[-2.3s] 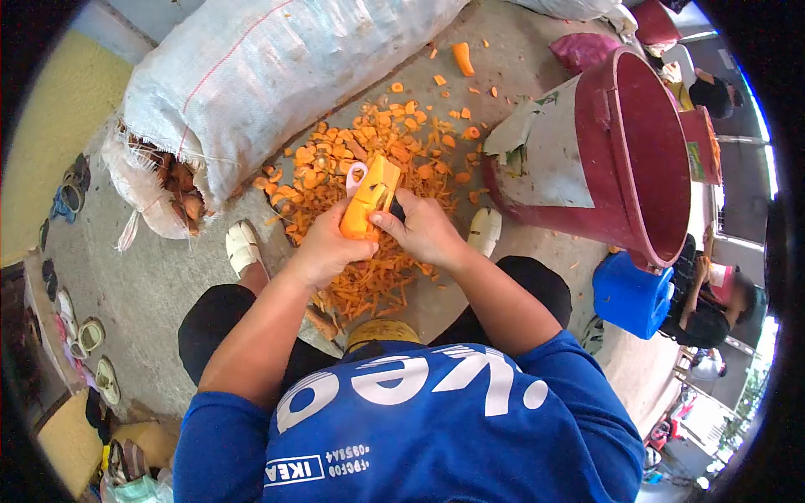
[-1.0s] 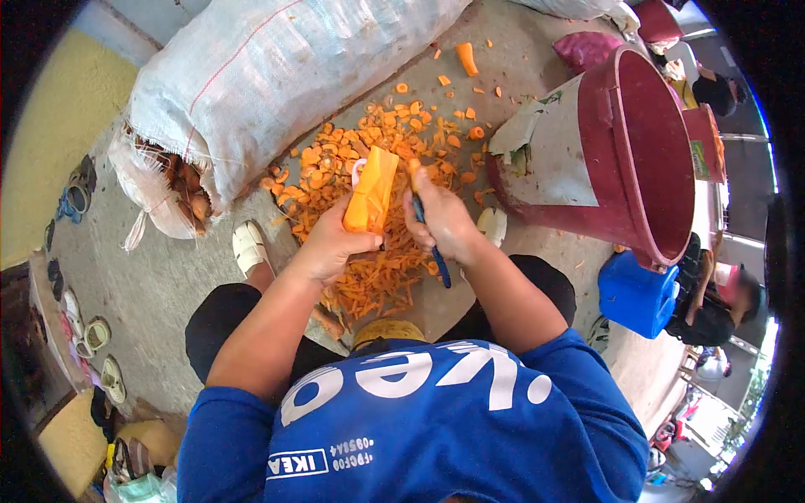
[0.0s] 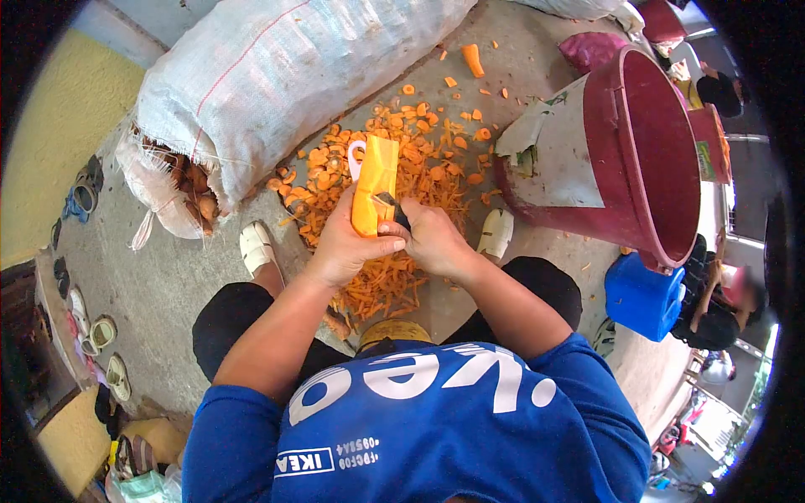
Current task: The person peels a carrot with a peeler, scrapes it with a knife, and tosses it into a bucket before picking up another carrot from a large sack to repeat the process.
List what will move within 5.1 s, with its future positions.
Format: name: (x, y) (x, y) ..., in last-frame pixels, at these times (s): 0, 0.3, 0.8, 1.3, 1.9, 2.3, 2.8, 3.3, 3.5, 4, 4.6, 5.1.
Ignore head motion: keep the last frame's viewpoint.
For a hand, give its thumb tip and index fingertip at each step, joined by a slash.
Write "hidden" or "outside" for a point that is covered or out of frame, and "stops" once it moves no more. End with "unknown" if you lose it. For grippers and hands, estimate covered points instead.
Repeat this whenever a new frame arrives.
large peeled carrot: (375, 185) (375, 185) (374, 184) (378, 196) (376, 186) (374, 185) (360, 183) (368, 191) (372, 193) (374, 185) (360, 192) (373, 203)
pink Y-shaped peeler: (356, 163) (353, 162) (349, 162) hidden hidden hidden (337, 138) (341, 152) (344, 156) (346, 151) (385, 223) (390, 247)
blue utility knife: (401, 218) (401, 219) (400, 220) (406, 223) (405, 221) (410, 219) (415, 227) (439, 263) (443, 264) (431, 250) (429, 232) (408, 203)
left hand: (403, 244)/(383, 187) (404, 242)/(382, 186) (405, 238)/(375, 179) (393, 239)/(393, 198) (400, 244)/(384, 184) (394, 246)/(384, 187) (403, 236)/(374, 182) (409, 237)/(369, 183) (406, 233)/(364, 178) (396, 222)/(361, 171) (337, 180)/(375, 186) (351, 190)/(383, 200)
right hand: (379, 228)/(399, 217) (378, 227)/(392, 222) (379, 225)/(391, 225) (388, 231)/(397, 224) (386, 227)/(398, 227) (393, 229)/(410, 226) (384, 216)/(391, 224) (389, 212)/(399, 248) (394, 207)/(404, 251) (400, 199)/(415, 242) (404, 189)/(409, 214) (389, 219)/(418, 207)

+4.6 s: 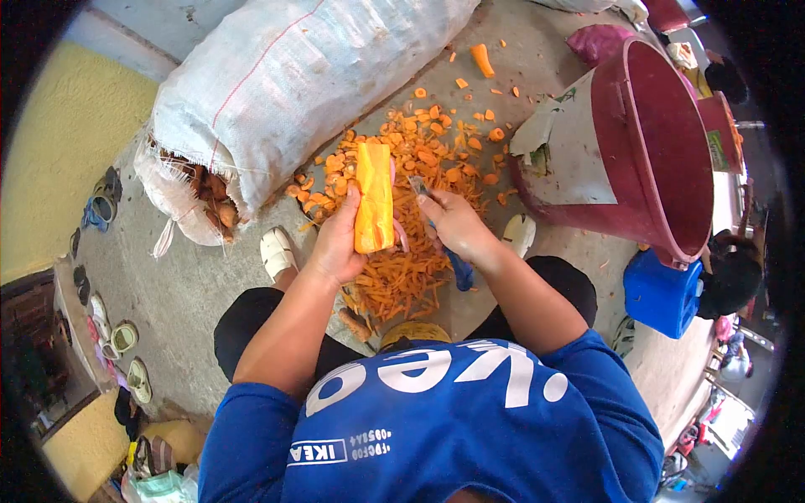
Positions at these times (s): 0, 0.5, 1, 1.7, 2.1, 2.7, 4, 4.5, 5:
large peeled carrot: (374, 197) (387, 207) (391, 208) (381, 208) (387, 217) (394, 206) (390, 236) (398, 254) (391, 240)
pink Y-shaped peeler: (399, 226) (404, 250) (402, 249) (399, 247) (386, 224) (366, 189) (351, 179) (404, 216) (398, 210)
blue utility knife: (443, 234) (421, 206) (414, 216) (447, 188) (429, 215) (428, 229) (435, 235) stops
left hand: (351, 187)/(388, 191) (365, 196)/(397, 205) (365, 196)/(393, 206) (360, 198)/(395, 214) (371, 204)/(398, 215) (382, 211)/(395, 195) (361, 204)/(364, 205) (389, 280)/(393, 247) (392, 273)/(391, 240)
right hand: (417, 193)/(423, 217) (403, 223)/(432, 210) (400, 223)/(414, 222) (433, 198)/(448, 184) (401, 221)/(419, 205) (399, 240)/(406, 208) (407, 270)/(411, 235) (417, 286)/(413, 230) (414, 260)/(428, 227)

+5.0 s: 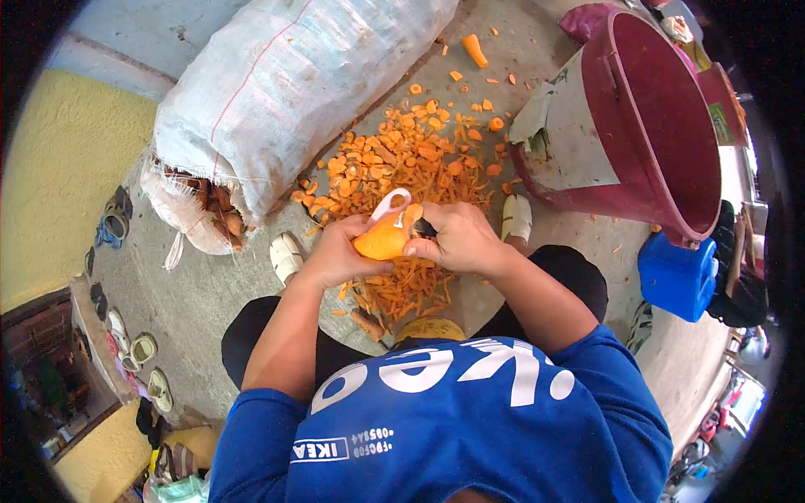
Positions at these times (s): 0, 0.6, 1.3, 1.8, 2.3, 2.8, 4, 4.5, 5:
large peeled carrot: (385, 236) (386, 222) (393, 233) (386, 225) (386, 225) (394, 229) (382, 219) (394, 230) (389, 227)
pink Y-shaped peeler: (390, 206) (388, 197) (393, 199) (376, 191) (372, 198) (368, 200) (348, 199) (361, 203) (357, 204)
blue utility knife: (425, 229) (448, 235) (422, 220) (414, 219) (417, 226) (422, 217) (409, 229) (418, 220) (411, 230)
left hand: (388, 269)/(385, 237) (393, 256)/(386, 237) (408, 267)/(409, 236) (410, 252)/(396, 212) (412, 247)/(401, 216) (399, 241)/(394, 215) (380, 231)/(365, 199) (385, 238)/(380, 212) (372, 241)/(367, 211)
right hand: (404, 255)/(419, 221) (421, 189)/(421, 220) (400, 258)/(419, 226) (400, 226)/(404, 232) (387, 241)/(416, 231) (391, 260)/(421, 214) (383, 246)/(408, 241) (393, 257)/(425, 222) (386, 244)/(419, 236)

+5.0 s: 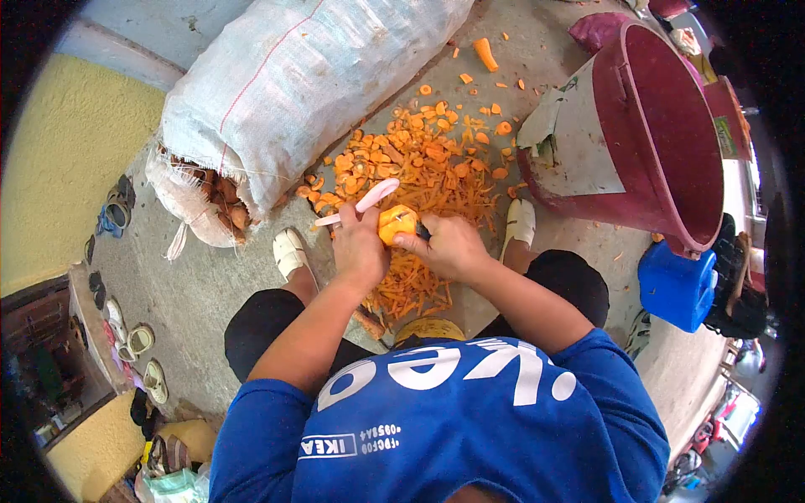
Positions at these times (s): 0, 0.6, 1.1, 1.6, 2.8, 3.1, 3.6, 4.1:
large peeled carrot: (399, 225) (394, 222) (457, 157) hidden hidden hidden hidden hidden
pink Y-shaped peeler: (367, 201) (368, 207) (334, 200) (352, 221) (379, 200) (379, 197) (373, 205) hidden
blue utility knife: (421, 229) (446, 243) (498, 228) (428, 251) (412, 216) (410, 213) (416, 196) (530, 313)
left hand: (381, 239)/(377, 209) (386, 252)/(372, 213) (336, 209)/(355, 229) (370, 242)/(376, 247) (236, 212)/(237, 220) (239, 207)/(234, 212) (198, 214)/(215, 199) (252, 226)/(276, 210)
right hand: (397, 242)/(428, 236) (439, 186)/(422, 220) (519, 139)/(499, 140) (426, 210)/(416, 222) (403, 191)/(405, 208) (404, 191)/(403, 206) (395, 198)/(403, 190) (359, 383)/(365, 350)

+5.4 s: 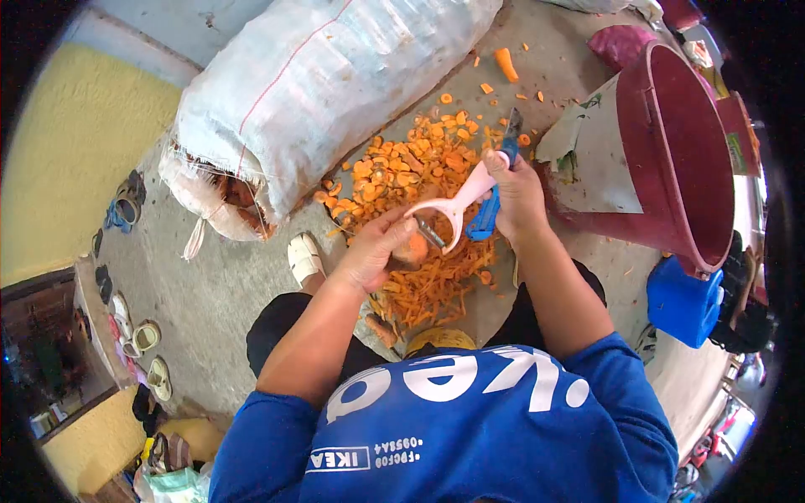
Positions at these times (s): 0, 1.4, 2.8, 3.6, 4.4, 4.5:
tapered carrot with dirty skin: (410, 245) (434, 253) (435, 265) (435, 256) (434, 269) (429, 264)
pink Y-shaped peeler: (458, 205) (502, 181) (464, 240) (453, 257) (458, 255) (478, 207)
blue utility knife: (497, 176) (542, 156) (481, 195) (476, 198) (478, 198) (511, 172)
left hand: (414, 223)/(424, 208) (421, 234)/(439, 238) (421, 236)/(439, 240) stops
right hand: (486, 152)/(491, 158) (520, 140)/(525, 146) (454, 187)/(463, 185) (449, 197)/(461, 195) (455, 187)/(467, 192) (489, 152)/(499, 162)

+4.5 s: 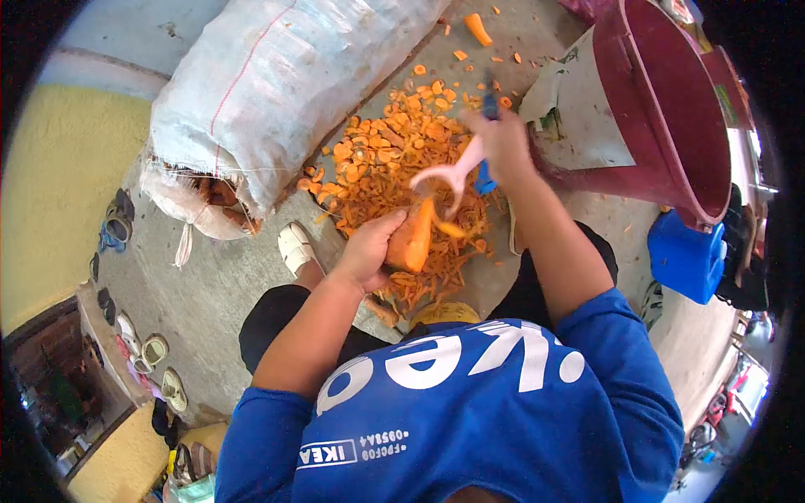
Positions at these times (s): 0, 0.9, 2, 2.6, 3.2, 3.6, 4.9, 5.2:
pink Y-shaped peeler: (458, 172) (470, 149) (450, 191) (432, 229) (460, 162) (451, 176) (436, 218) (439, 212)
blue utility knife: (488, 132) (512, 121) (478, 142) (445, 161) (494, 127) (483, 137) (457, 154) (463, 157)
right hand: (462, 114)/(474, 123) (484, 101)/(494, 107) (447, 121)/(463, 128) (411, 165)/(428, 164) (459, 114)/(471, 119) (454, 120)/(465, 122) (424, 148)/(437, 148) (433, 137)/(447, 145)

